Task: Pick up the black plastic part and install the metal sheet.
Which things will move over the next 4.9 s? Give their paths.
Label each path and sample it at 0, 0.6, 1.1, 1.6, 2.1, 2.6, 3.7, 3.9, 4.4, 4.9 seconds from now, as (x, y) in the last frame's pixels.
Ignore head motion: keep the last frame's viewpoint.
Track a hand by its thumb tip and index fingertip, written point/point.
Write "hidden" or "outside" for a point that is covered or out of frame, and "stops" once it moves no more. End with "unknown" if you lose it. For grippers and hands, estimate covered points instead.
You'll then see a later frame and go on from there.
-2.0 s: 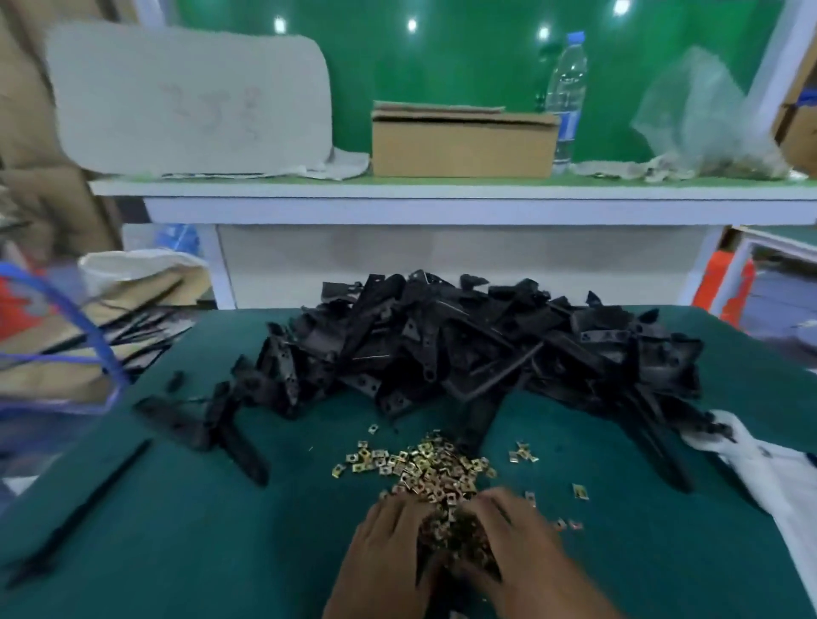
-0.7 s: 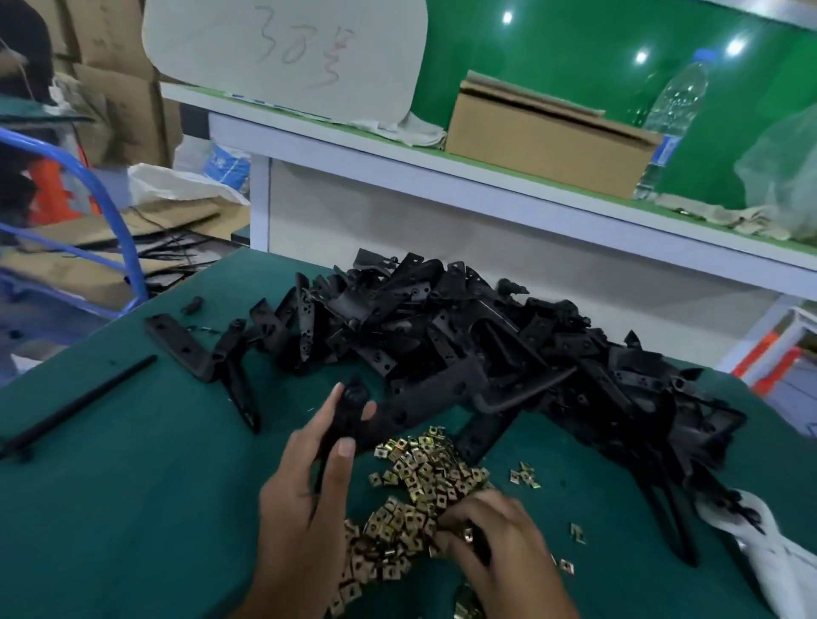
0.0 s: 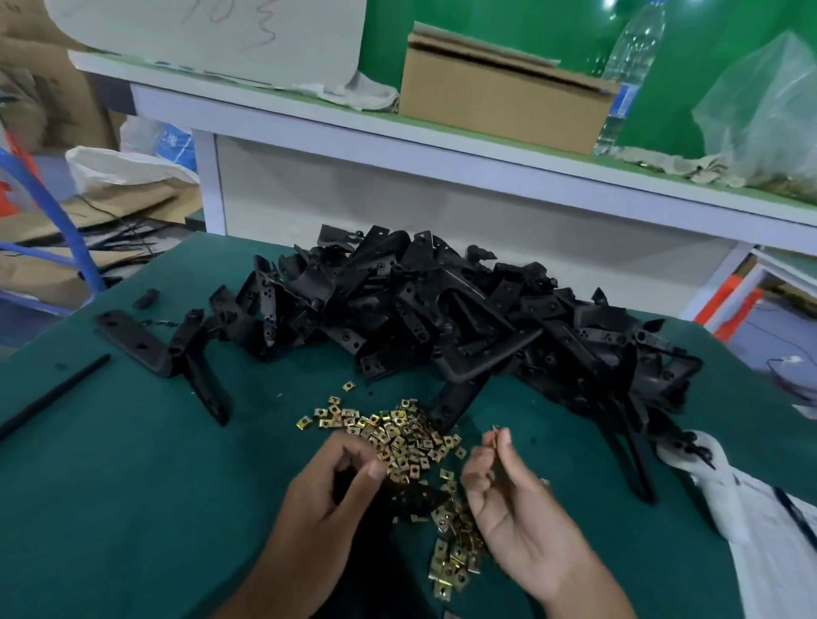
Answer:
black L-shaped plastic part: (377, 510) (398, 535) (385, 539) (381, 542) (378, 538) (389, 555) (390, 563) (391, 562) (390, 559) (397, 558)
small brass metal clip: (495, 435) (470, 441) (439, 472) (440, 487) (433, 504) (446, 516) (447, 524) (447, 521) (444, 519) (446, 511)
small brass metal clip: hidden hidden hidden hidden hidden hidden hidden hidden (475, 455) (451, 455)
left hand: (378, 463)/(377, 470) (427, 521)/(414, 475) (419, 508)/(408, 470) (417, 510)/(405, 468) (412, 502)/(401, 465) (424, 517)/(414, 476) (426, 527)/(414, 482) (427, 527)/(415, 481) (425, 526)/(413, 480) (424, 515)/(412, 496)
right hand: (499, 431)/(482, 436) (473, 448)/(462, 427) (438, 481)/(438, 472) (439, 495)/(447, 493) (430, 478)/(437, 498) (458, 485)/(443, 434) (440, 509)/(425, 471) (446, 483)/(444, 452) (480, 443)/(470, 445) (456, 454)/(443, 449)

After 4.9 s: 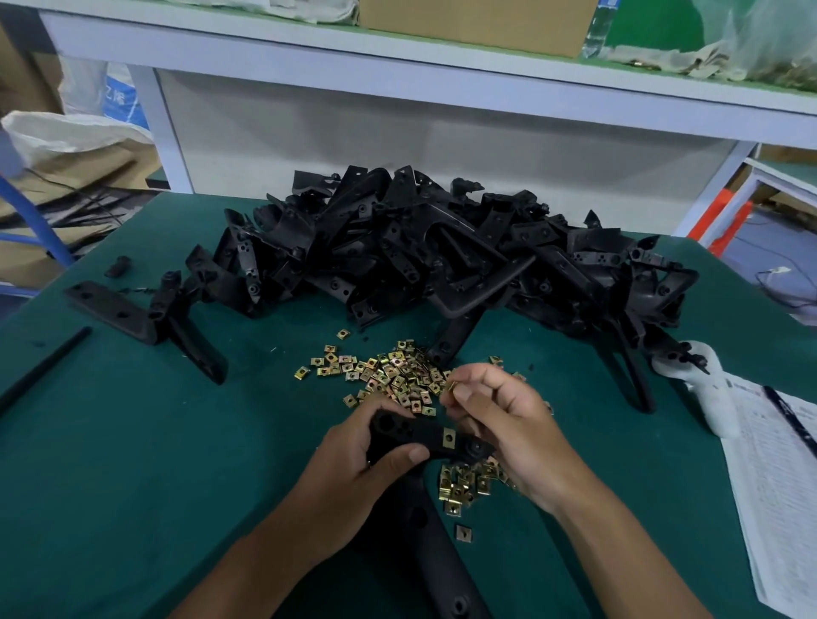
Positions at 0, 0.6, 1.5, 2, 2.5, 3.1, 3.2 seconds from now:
black L-shaped plastic part: (406, 485) (412, 480) (410, 483) (411, 483) (406, 472) (507, 501) (627, 543)
small brass metal clip: (449, 438) (467, 451) (468, 454) (469, 457) (463, 446) (552, 443) (683, 484)
small brass metal clip: (451, 387) (437, 409) (436, 413) (436, 416) (423, 420) (491, 432) (603, 463)
left hand: (428, 443)/(415, 428) (417, 431)/(410, 412) (419, 429)/(410, 411) (420, 431)/(407, 414) (408, 426)/(396, 408) (473, 452)/(481, 419) (578, 486)/(596, 445)
right hand: (456, 385)/(442, 381) (448, 408)/(432, 400) (443, 404)/(429, 399) (447, 401)/(425, 396) (444, 412)/(419, 401) (582, 486)/(584, 437) (705, 534)/(718, 486)

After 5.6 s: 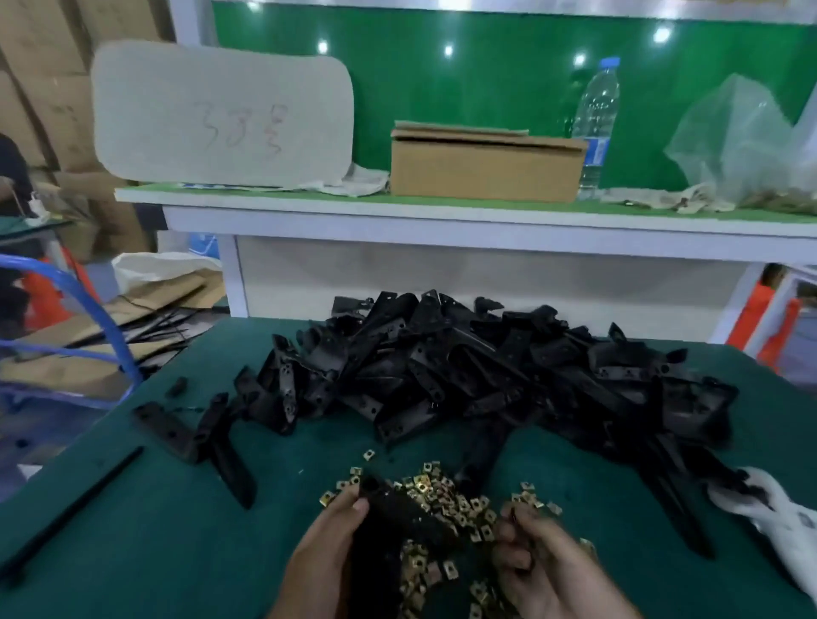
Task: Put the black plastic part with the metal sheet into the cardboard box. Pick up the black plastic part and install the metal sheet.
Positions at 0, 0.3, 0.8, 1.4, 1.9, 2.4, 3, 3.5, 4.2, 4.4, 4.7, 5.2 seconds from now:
black L-shaped plastic part: hidden (408, 591) (430, 613) outside outside outside (424, 602) (405, 610) (411, 607) (414, 616) outside (412, 615)
small brass metal clip: hidden (489, 530) (483, 546) (472, 562) (475, 578) (471, 602) (444, 538) (423, 544) (427, 535) (431, 541) stops
small brass metal clip: hidden hidden hidden hidden hidden hidden (496, 561) (490, 546) (480, 560) (476, 574) stops

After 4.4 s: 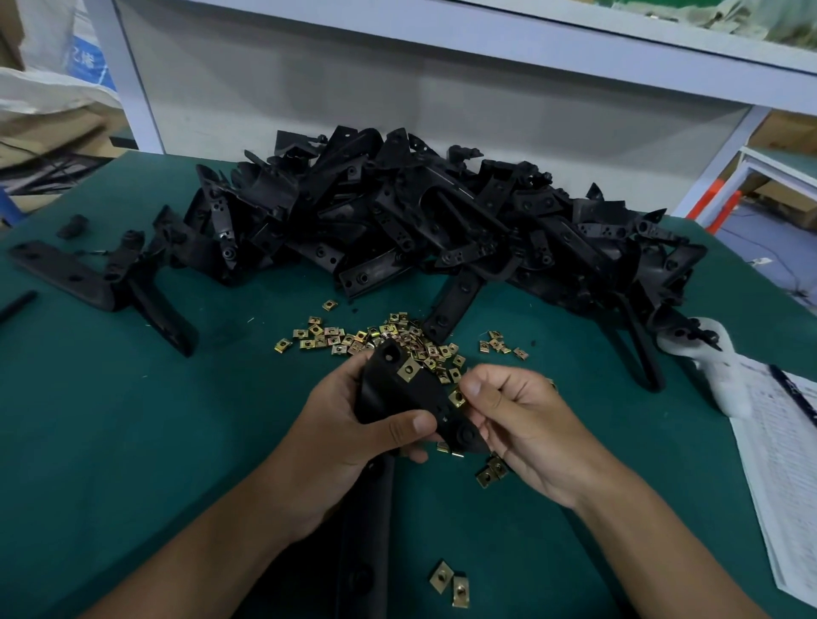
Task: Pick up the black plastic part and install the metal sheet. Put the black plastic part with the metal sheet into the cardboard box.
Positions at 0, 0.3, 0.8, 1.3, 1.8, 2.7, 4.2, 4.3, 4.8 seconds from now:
black L-shaped plastic part: (379, 444) (380, 448) (375, 444) (381, 454) (374, 438) (768, 589) hidden hidden hidden
black L-shaped plastic part: (453, 303) (453, 303) (453, 303) (453, 303) (453, 303) (453, 303) (453, 303) (453, 303) (473, 293)
small brass metal clip: (408, 369) (414, 374) (410, 371) (420, 380) (396, 358) (746, 482) hidden hidden hidden
small brass metal clip: (457, 397) (458, 402) (459, 400) (451, 427) (437, 390) outside hidden hidden hidden
left hand: (446, 425)/(422, 382) (444, 426)/(427, 388) (440, 423)/(423, 388) (450, 435)/(422, 393) (427, 403)/(412, 370) (731, 509)/(732, 456) (387, 452)/(348, 377) (388, 398)/(374, 366) (355, 370)/(366, 363)
right hand: (463, 383)/(460, 412) (454, 378)/(465, 422) (456, 381)/(478, 418) (449, 401)/(470, 432) (437, 427)/(454, 392) outside (422, 519)/(456, 418) (406, 446)/(437, 354) (442, 316)/(445, 291)

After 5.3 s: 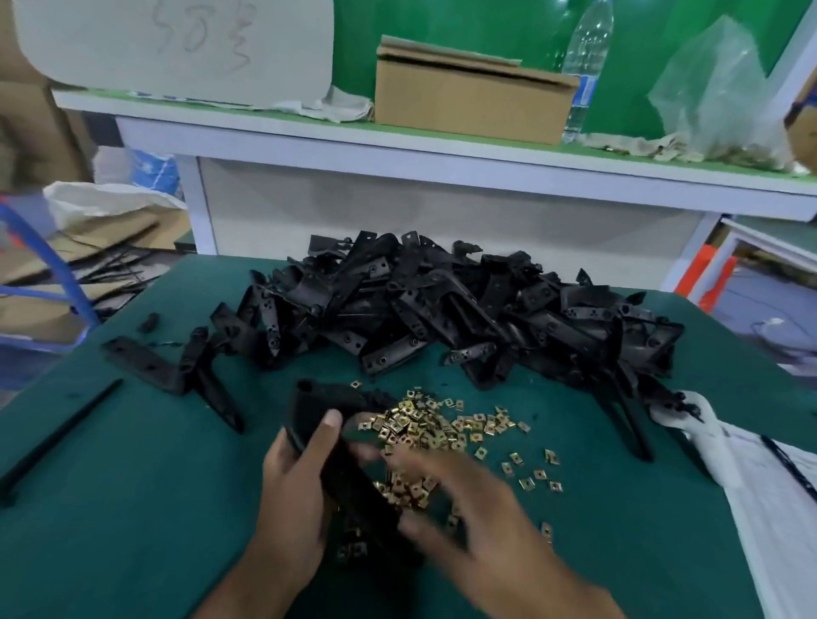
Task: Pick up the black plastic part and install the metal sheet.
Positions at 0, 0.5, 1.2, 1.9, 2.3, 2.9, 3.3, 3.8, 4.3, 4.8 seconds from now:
black L-shaped plastic part: (338, 453) (379, 492) (380, 514) (381, 514) (381, 515) (402, 520) (410, 528) stops
small brass metal clip: hidden hidden hidden (482, 425) (473, 428) (461, 441) (448, 454) (447, 461) stops
left hand: (342, 411)/(346, 407) (395, 444)/(373, 410) (404, 458)/(388, 427) (405, 461)/(391, 429) (406, 462)/(393, 431) (429, 487)/(420, 451) (435, 493)/(434, 455) (443, 504)/(437, 457) (430, 487)/(435, 447) (427, 485)/(434, 445)
right hand: (401, 510)/(396, 437) (452, 454)/(453, 455) (455, 465)/(457, 455) (484, 427)/(472, 409) (476, 429)/(463, 424) (463, 440)/(463, 435) (456, 454)/(443, 448) (462, 453)/(456, 447) (454, 452)/(444, 446) (456, 454)/(441, 444)

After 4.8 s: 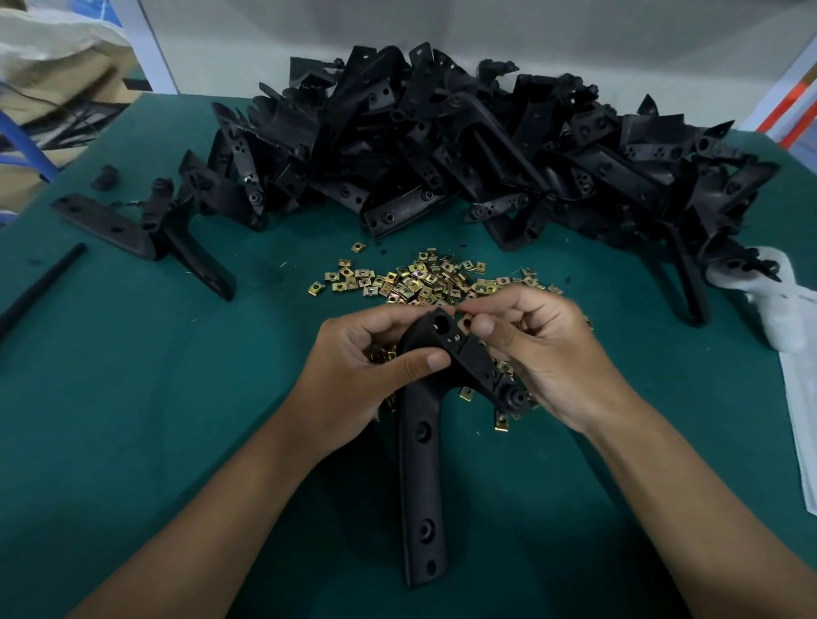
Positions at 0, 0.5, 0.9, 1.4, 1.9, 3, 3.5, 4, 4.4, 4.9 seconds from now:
black L-shaped plastic part: (421, 396) (423, 397) (410, 378) (415, 374) (409, 356) (390, 378) (389, 378) (397, 399) (396, 406) (404, 385)
small brass metal clip: (466, 324) (464, 327) (444, 312) (436, 312) (386, 283) (413, 308) (413, 308) (434, 331) (439, 342) (430, 319)
small brass metal clip: hidden hidden hidden hidden (490, 303) (472, 313) (466, 330) (479, 368) (479, 384) (467, 360)
left hand: (444, 352)/(452, 308) (445, 352)/(453, 320) (433, 334)/(419, 313) (428, 331)/(409, 322) (405, 305)/(418, 295) (440, 354)/(397, 320) (442, 354)/(403, 322) (454, 385)/(419, 332) (460, 389)/(433, 337) (455, 363)/(414, 327)
right hand: (481, 316)/(461, 306) (470, 320)/(458, 309) (480, 304)/(445, 290) (475, 314)/(432, 297) (491, 305)/(470, 296) (480, 308)/(476, 325) (474, 320)/(474, 344) (478, 355)/(495, 372) (477, 375)/(498, 391) (462, 350)/(474, 368)

